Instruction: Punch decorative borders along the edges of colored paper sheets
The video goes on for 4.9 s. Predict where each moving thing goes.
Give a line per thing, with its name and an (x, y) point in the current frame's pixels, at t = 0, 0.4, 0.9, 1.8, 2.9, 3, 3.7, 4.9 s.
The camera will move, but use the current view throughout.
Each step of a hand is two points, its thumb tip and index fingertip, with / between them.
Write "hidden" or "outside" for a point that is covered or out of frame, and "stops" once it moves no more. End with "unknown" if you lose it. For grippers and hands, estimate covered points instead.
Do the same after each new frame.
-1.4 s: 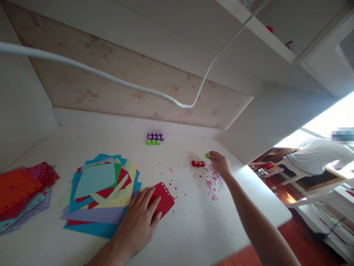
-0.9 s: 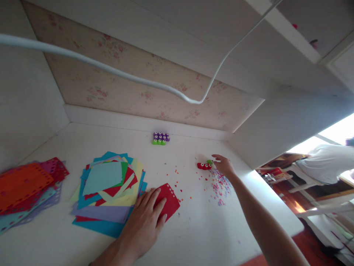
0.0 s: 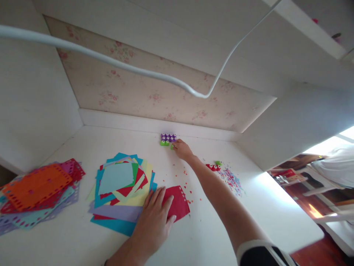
red paper sheet with punched edge: (177, 203) (178, 205) (179, 200) (177, 191) (175, 204) (175, 204) (177, 203) (180, 203)
small green craft punch: (173, 146) (179, 158) (197, 192) (196, 195) (189, 199) (189, 200) (187, 201) (199, 201)
left hand: (171, 216)/(174, 197) (171, 214)/(176, 194) (167, 204)/(177, 191) (176, 203)/(178, 196) (184, 223)/(181, 207) (184, 223)/(182, 211) (182, 222)/(184, 210) (180, 222)/(185, 209)
right hand: (174, 148)/(171, 146) (183, 159)/(181, 156) (198, 196)/(196, 190) (196, 199)/(195, 192) (192, 204)/(188, 199) (192, 204)/(188, 199) (192, 207)/(187, 201) (203, 204)/(198, 193)

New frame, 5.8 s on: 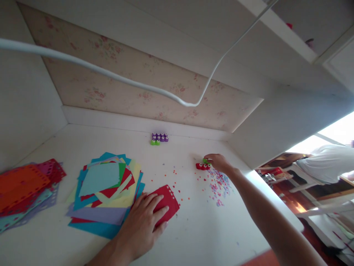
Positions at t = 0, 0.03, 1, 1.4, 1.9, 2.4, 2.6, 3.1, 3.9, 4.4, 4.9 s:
red paper sheet with punched edge: (168, 202) (168, 202) (168, 202) (168, 202) (168, 202) (162, 203) (162, 204) (163, 199) stops
small green craft punch: (158, 143) (158, 143) (158, 143) (158, 143) (158, 143) (164, 157) (171, 173) (179, 199) stops
left hand: (164, 223)/(170, 208) (164, 223)/(170, 208) (165, 223)/(170, 208) (164, 223)/(170, 208) (161, 213)/(164, 199) (153, 207)/(157, 189) (153, 207)/(159, 191) (155, 202)/(162, 189) (157, 198)/(156, 190) (158, 197)/(154, 183) (158, 198)/(153, 181)
right hand: (208, 160)/(203, 160) (208, 160)/(203, 160) (216, 167)/(216, 171) (196, 160)/(197, 165) (163, 144)/(159, 140) (165, 155)/(163, 156) (173, 169)/(170, 170) (184, 195)/(179, 193) stops

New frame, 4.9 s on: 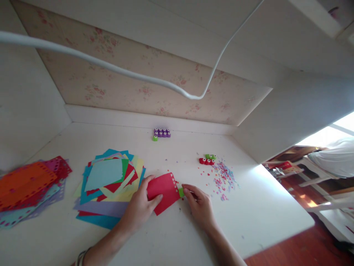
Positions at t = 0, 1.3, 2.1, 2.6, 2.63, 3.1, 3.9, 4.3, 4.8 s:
small green craft punch: (181, 192) (180, 195) (178, 197) (178, 200) (178, 200) (178, 199) (177, 200) (177, 200) (191, 196)
left hand: (160, 192)/(156, 176) (161, 195)/(156, 177) (166, 207)/(168, 190) (163, 208)/(168, 196) stops
right hand: (185, 190)/(182, 187) (184, 193)/(182, 192) (181, 189)/(177, 191) (181, 193)/(176, 194) (180, 193)/(176, 194) (181, 191)/(177, 193) (179, 194)/(173, 194) (178, 195)/(172, 194) (195, 189)/(190, 188)

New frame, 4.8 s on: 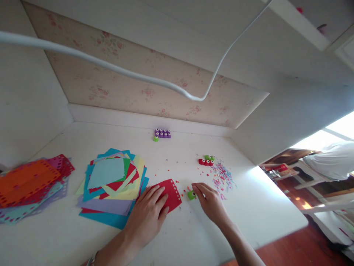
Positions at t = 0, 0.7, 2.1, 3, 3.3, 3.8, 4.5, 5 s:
red paper sheet with punched edge: (169, 195) (169, 195) (169, 195) (168, 198) (168, 198) (169, 199) (167, 198) (166, 188)
small green craft punch: (191, 195) (207, 161) (203, 157) stops
small green craft punch: (156, 138) (156, 138) (156, 138) (164, 151) (183, 165) (182, 176) (184, 172) (183, 174)
left hand: (166, 206)/(170, 196) (166, 207)/(170, 195) (164, 208)/(169, 196) (159, 198)/(161, 186) (159, 197)/(162, 185) (160, 197)/(163, 183) (158, 197)/(167, 185) (160, 193)/(165, 188)
right hand: (195, 189)/(190, 188) (211, 163)/(207, 161) (168, 150)/(165, 144) (165, 153)/(162, 149) (183, 166)/(183, 163) (182, 176)/(182, 173) (184, 176)/(185, 171) (183, 177)/(184, 171)

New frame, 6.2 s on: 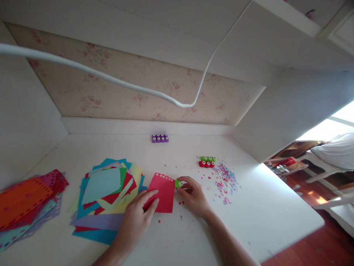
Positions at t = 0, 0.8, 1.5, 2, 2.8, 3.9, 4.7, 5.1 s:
red paper sheet with punched edge: (161, 193) (165, 204) (155, 213) (155, 215) (155, 228) (159, 218) stops
small green craft punch: (178, 183) (175, 190) (168, 191) (169, 191) (170, 194) (179, 190) (198, 158) (197, 159)
left hand: (156, 198)/(158, 192) (167, 216)/(168, 201) (168, 224)/(171, 209) (167, 224)/(170, 209) stops
right hand: (178, 188)/(177, 181) (177, 193)/(172, 185) (175, 187)/(171, 188) (173, 188)/(169, 186) (173, 188)/(169, 186) (185, 188)/(183, 185) (202, 156)/(198, 157) (200, 156)/(193, 154)

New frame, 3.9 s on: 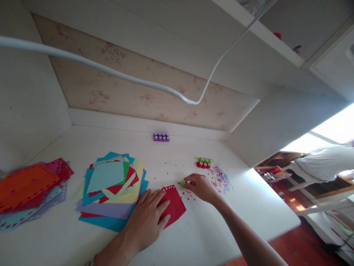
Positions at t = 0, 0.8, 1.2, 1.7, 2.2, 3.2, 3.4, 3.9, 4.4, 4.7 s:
red paper sheet with punched edge: (173, 205) (173, 205) (173, 205) (173, 205) (173, 205) (162, 190) stops
small green craft punch: (182, 183) (198, 158) stops
small purple craft punch: (168, 139) (168, 139) (168, 139) (168, 139) (168, 140) (173, 179) (172, 179) (172, 179) (173, 182) (174, 182)
left hand: (168, 215)/(172, 202) (167, 216)/(172, 201) (167, 215)/(172, 201) (160, 200)/(160, 188) (155, 203)/(157, 184) (155, 192)/(161, 188) (156, 190)/(160, 186) (156, 189)/(160, 185) (155, 189)/(159, 183) (156, 192)/(162, 184)
right hand: (185, 184)/(182, 181) (201, 157)/(197, 158) (198, 157)/(192, 154) (173, 148)/(170, 142) (165, 143)/(166, 139) (175, 178)/(173, 177) stops

